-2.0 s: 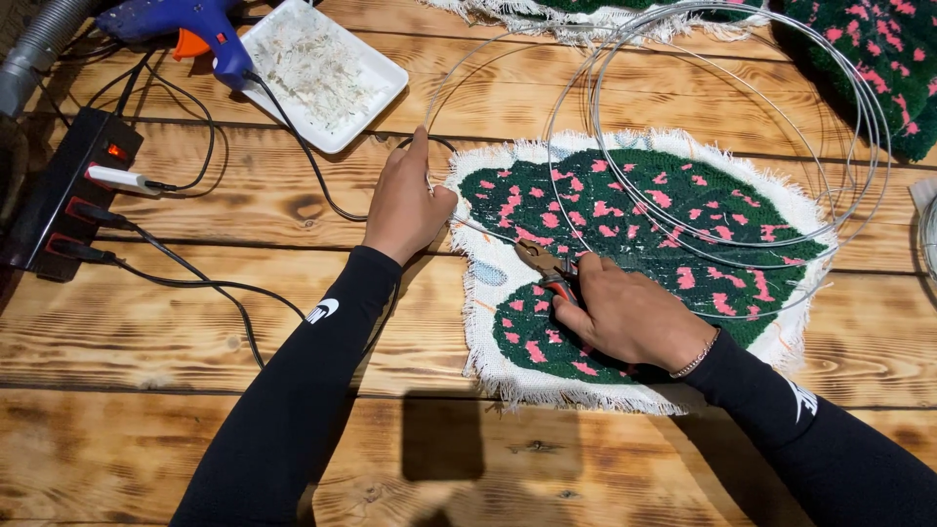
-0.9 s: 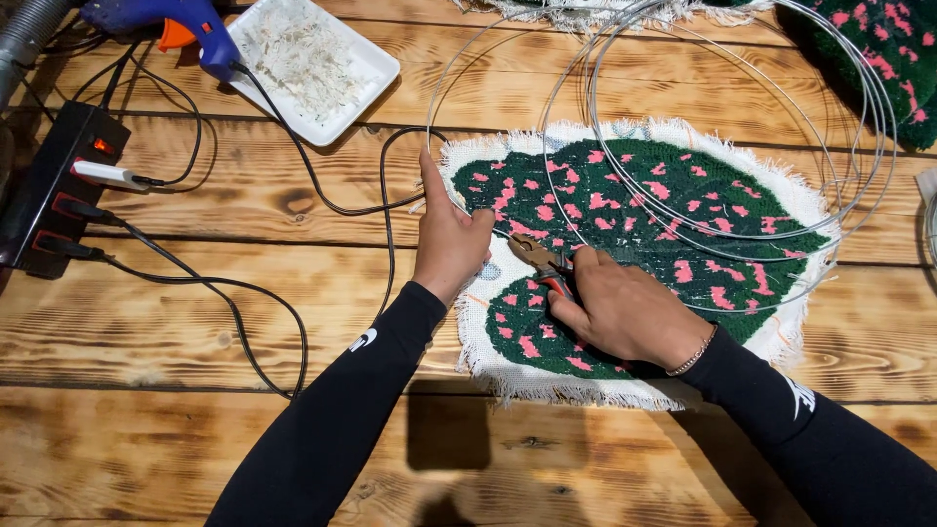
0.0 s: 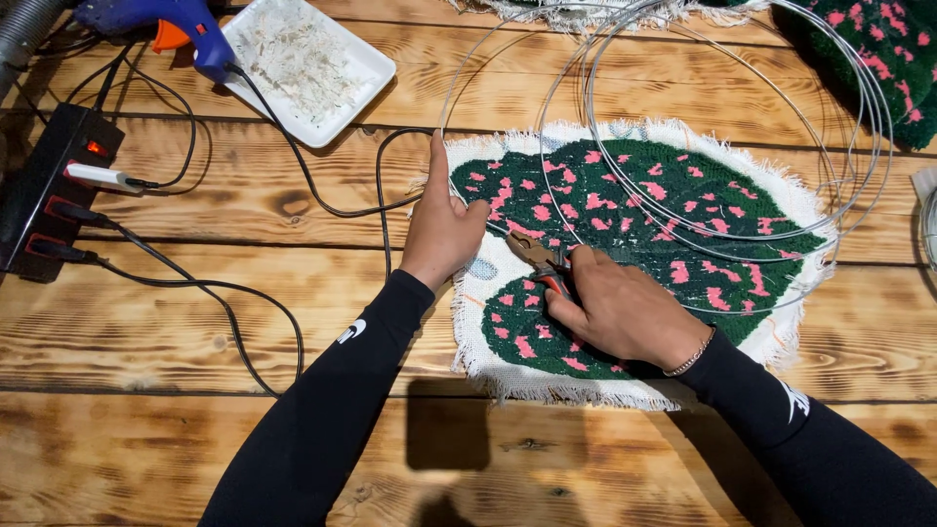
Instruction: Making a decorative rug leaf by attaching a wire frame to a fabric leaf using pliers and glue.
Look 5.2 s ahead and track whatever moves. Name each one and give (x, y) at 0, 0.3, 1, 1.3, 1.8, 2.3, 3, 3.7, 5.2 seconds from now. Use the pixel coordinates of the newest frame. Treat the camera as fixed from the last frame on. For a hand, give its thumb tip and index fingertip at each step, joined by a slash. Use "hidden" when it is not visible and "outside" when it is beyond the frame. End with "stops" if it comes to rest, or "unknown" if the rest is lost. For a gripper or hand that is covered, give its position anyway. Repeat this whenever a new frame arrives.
red-handled pliers: (550, 272) (551, 274) (552, 274) (551, 272) (583, 291) (636, 274) (632, 273) (606, 248) (588, 318)
left hand: (479, 205)/(424, 129) (476, 212)/(435, 129) (463, 191)/(448, 164) (469, 193)/(454, 155) (466, 193)/(454, 153) (463, 194)/(443, 150) (463, 196)/(448, 153) (465, 194)/(457, 156) (459, 165)/(450, 140)
right hand: (549, 295)/(588, 281) (550, 298)/(586, 280) (550, 298)/(588, 282) (549, 297)/(589, 280) (583, 322)/(633, 301) (654, 285)/(677, 266) (626, 320)/(677, 275) (616, 283)/(629, 246) (613, 329)/(569, 274)

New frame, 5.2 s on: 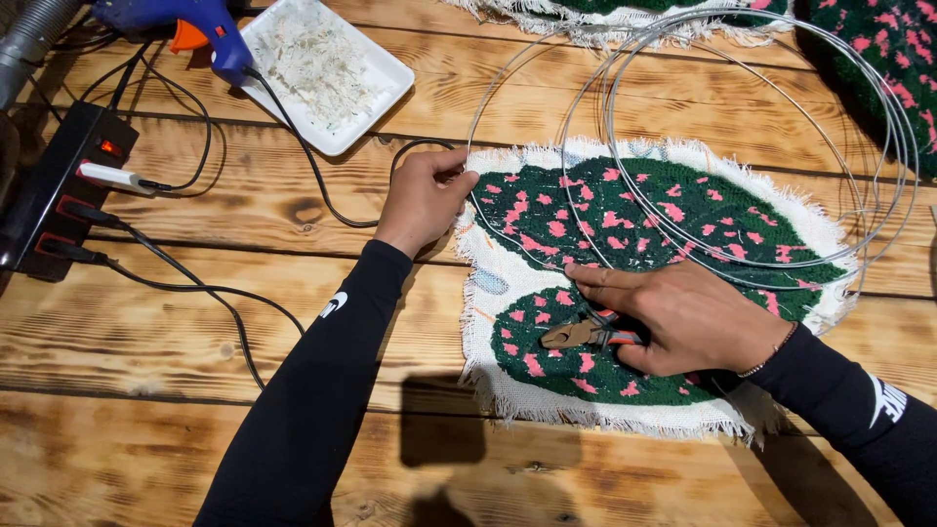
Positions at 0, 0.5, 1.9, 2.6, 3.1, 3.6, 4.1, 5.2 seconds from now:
loose coil of silver wire: (739, 146) (746, 146) (751, 144) (756, 144) (755, 147) (749, 150) (750, 150) (774, 144)
left hand: (474, 175)/(466, 150) (473, 174)/(468, 157) (481, 198)/(475, 144) (477, 200)/(480, 148) (476, 199)/(484, 152) (467, 179)/(486, 154) (477, 188)/(488, 136) (482, 193)/(506, 155)

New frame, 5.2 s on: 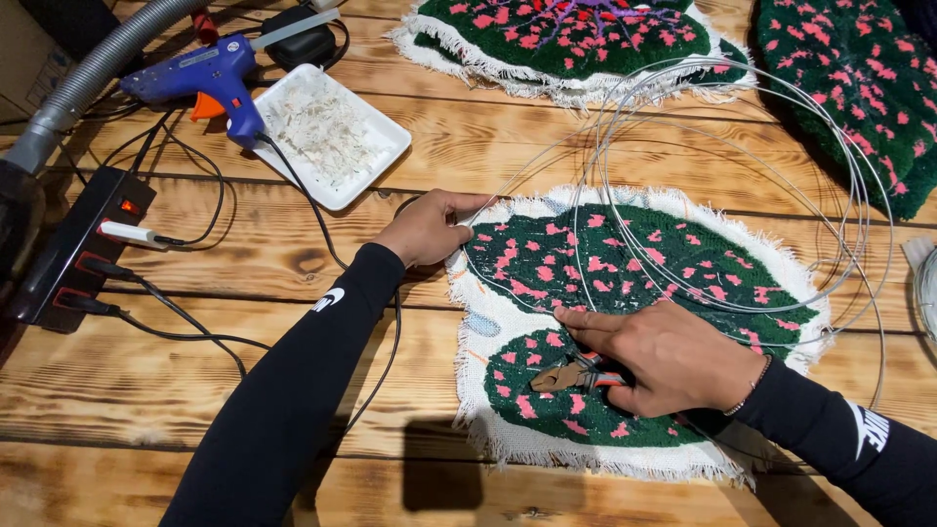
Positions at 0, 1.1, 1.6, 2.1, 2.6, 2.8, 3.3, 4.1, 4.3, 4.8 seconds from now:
red-handled pliers: (591, 376) (591, 376) (589, 376) (590, 378) (594, 380) (600, 386) (598, 389) (679, 309) (682, 309) (675, 318)
loose coil of silver wire: (732, 190) (736, 195) (729, 201) (727, 204) (728, 208) (726, 208) (723, 202) (727, 207) (729, 210) (735, 211)
left hand: (472, 238)/(494, 202) (462, 239)/(511, 219) (459, 219)/(488, 202) (479, 218)/(488, 207) (479, 225)/(493, 212) (471, 231)/(492, 213) (468, 236)/(494, 216) (495, 285)/(498, 214) stops
right hand: (615, 388)/(571, 330) (617, 388)/(571, 330) (615, 389)/(572, 332) (613, 389)/(571, 332) (620, 395)/(566, 327) (624, 398)/(568, 327) (630, 392)/(587, 345) (680, 337)/(682, 294) (654, 328)/(669, 277) (641, 335)/(633, 307)

